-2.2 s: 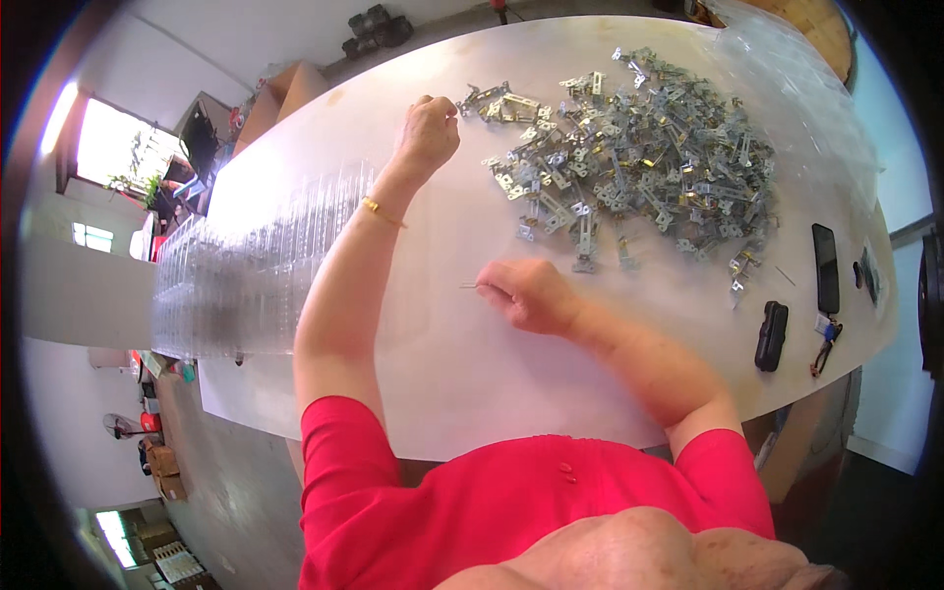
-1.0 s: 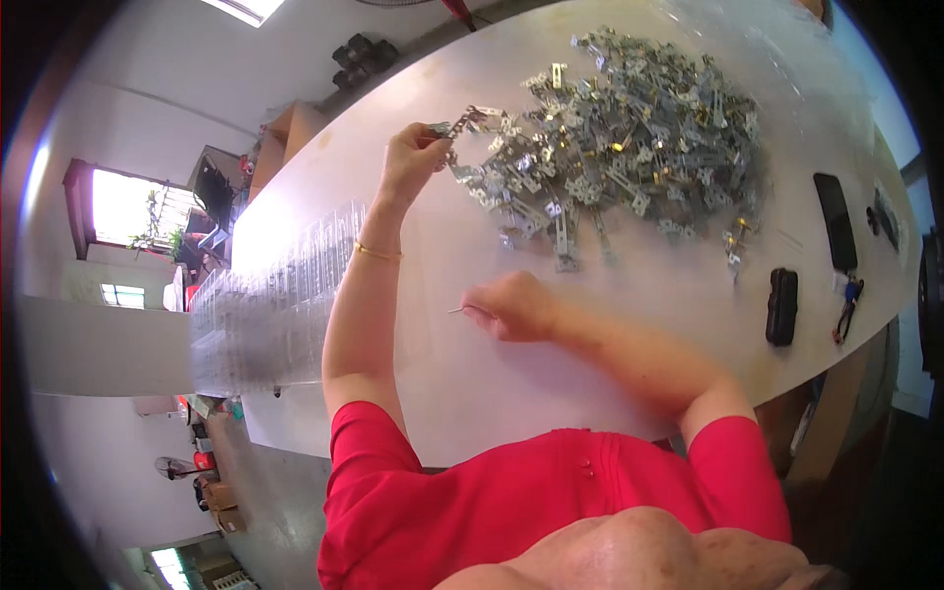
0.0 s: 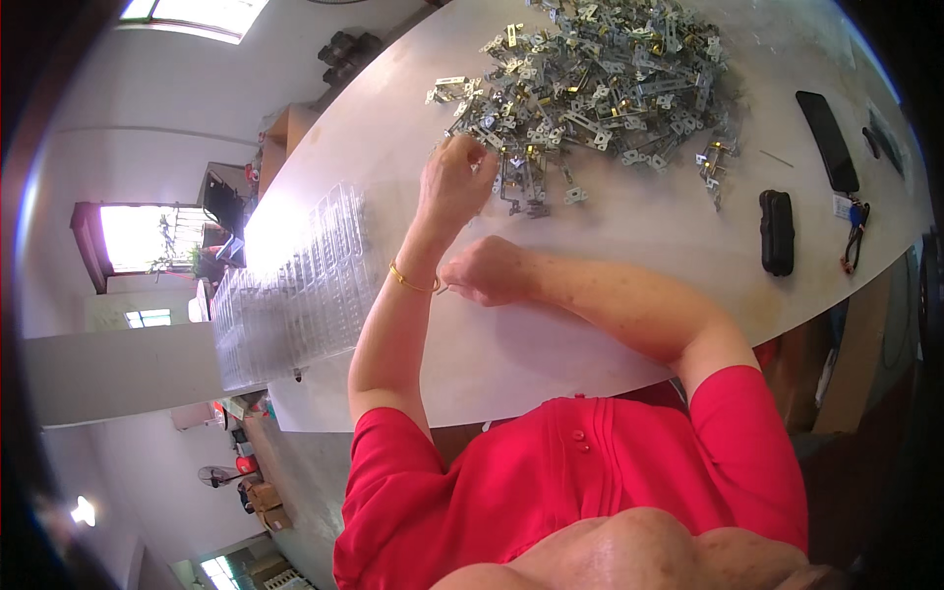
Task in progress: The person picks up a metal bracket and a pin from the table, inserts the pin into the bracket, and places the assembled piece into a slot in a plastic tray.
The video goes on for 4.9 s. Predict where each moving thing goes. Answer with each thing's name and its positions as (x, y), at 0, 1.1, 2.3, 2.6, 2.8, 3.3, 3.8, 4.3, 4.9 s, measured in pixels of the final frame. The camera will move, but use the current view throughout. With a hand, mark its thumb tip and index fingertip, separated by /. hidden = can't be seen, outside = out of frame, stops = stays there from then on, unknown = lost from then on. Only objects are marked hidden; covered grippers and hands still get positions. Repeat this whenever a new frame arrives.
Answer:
metal hinge bracket: (478, 159) (409, 201) (449, 218) (459, 219) (469, 213) (438, 206) (447, 209) (469, 219) (446, 218)
thin metal pin: (443, 289) (437, 248) (460, 203) (469, 202) (472, 195) (456, 200) (462, 199) (473, 199) (445, 210)
left hand: (488, 158)/(480, 151) (403, 203)/(408, 197) (453, 220)/(451, 215) (459, 223)/(458, 217) (471, 221)/(469, 214) (435, 214)/(440, 209) (441, 217)/(441, 212) (463, 225)/(461, 218) (450, 216)/(460, 215)
right hand: (456, 287)/(461, 283) (452, 255)/(454, 252) (468, 211)/(467, 204) (472, 203)/(475, 207) (472, 192)/(475, 195) (463, 205)/(469, 208) (470, 203)/(474, 202) (476, 201)/(476, 208) (455, 217)/(455, 214)

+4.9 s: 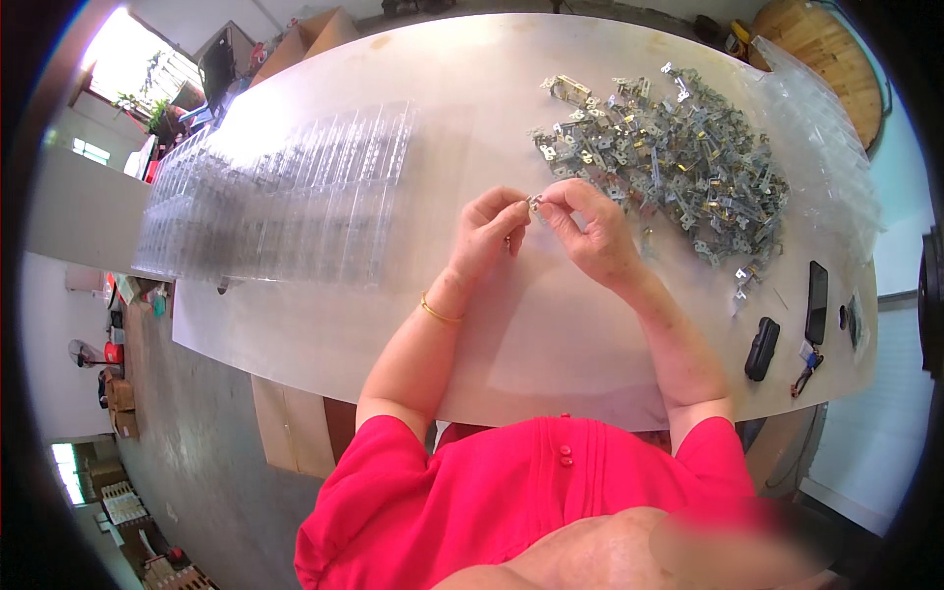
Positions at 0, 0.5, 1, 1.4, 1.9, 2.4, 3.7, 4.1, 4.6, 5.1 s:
metal hinge bracket: (533, 205) (527, 188) (518, 207) (527, 196) (526, 203) (539, 225) (530, 209) (538, 224) (530, 209) (549, 207)
thin metal pin: (540, 198) (546, 190) (551, 183) (536, 197) (537, 198) (538, 193) (539, 199) (537, 204) (540, 197) (558, 175)
left hand: (522, 203)/(529, 207) (506, 193)/(525, 170) (501, 189)/(520, 172) (517, 200)/(523, 195) (521, 204)/(521, 198) (548, 228)/(545, 223) (526, 211)/(523, 199) (552, 236)/(543, 187) (545, 224)/(534, 188) (536, 223)/(558, 209)
right hand: (547, 210)/(549, 207) (579, 175)/(573, 176) (557, 192)/(558, 193) (543, 206)/(546, 204) (542, 211)/(549, 201) (551, 202)/(554, 202) (554, 206)/(557, 207) (550, 212)/(544, 219) (547, 205)/(546, 209) (565, 185)/(564, 186)

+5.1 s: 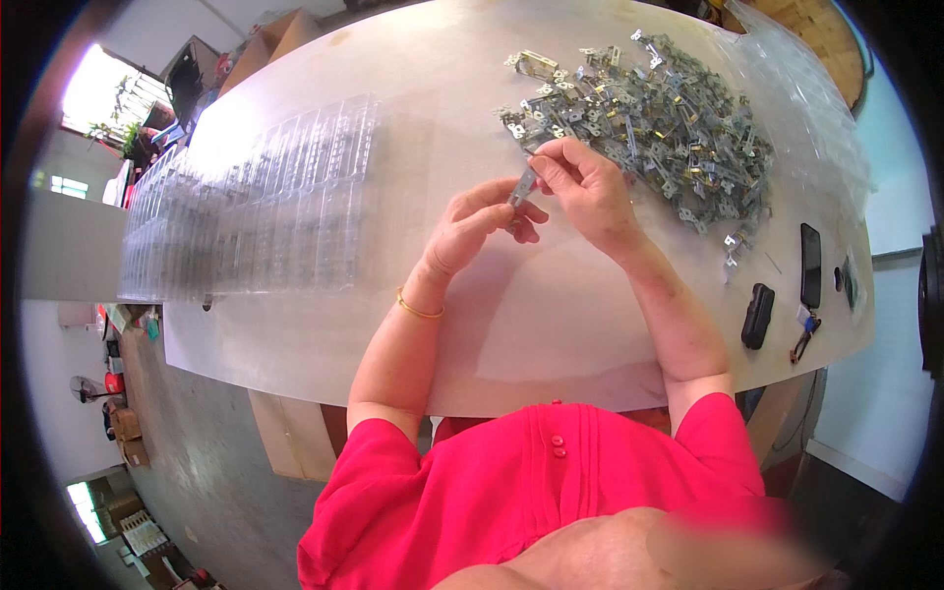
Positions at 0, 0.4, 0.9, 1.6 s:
metal hinge bracket: (522, 186) (509, 163) (508, 165) (538, 179)
thin metal pin: (528, 152) (520, 158) (512, 186) hidden
left hand: (509, 204)/(532, 187) (503, 194)/(508, 155) (511, 196)/(503, 153) (523, 212)/(534, 172)
right hand: (536, 162)/(536, 163) (536, 170)/(538, 164) (529, 197)/(530, 196) (552, 158)/(547, 149)

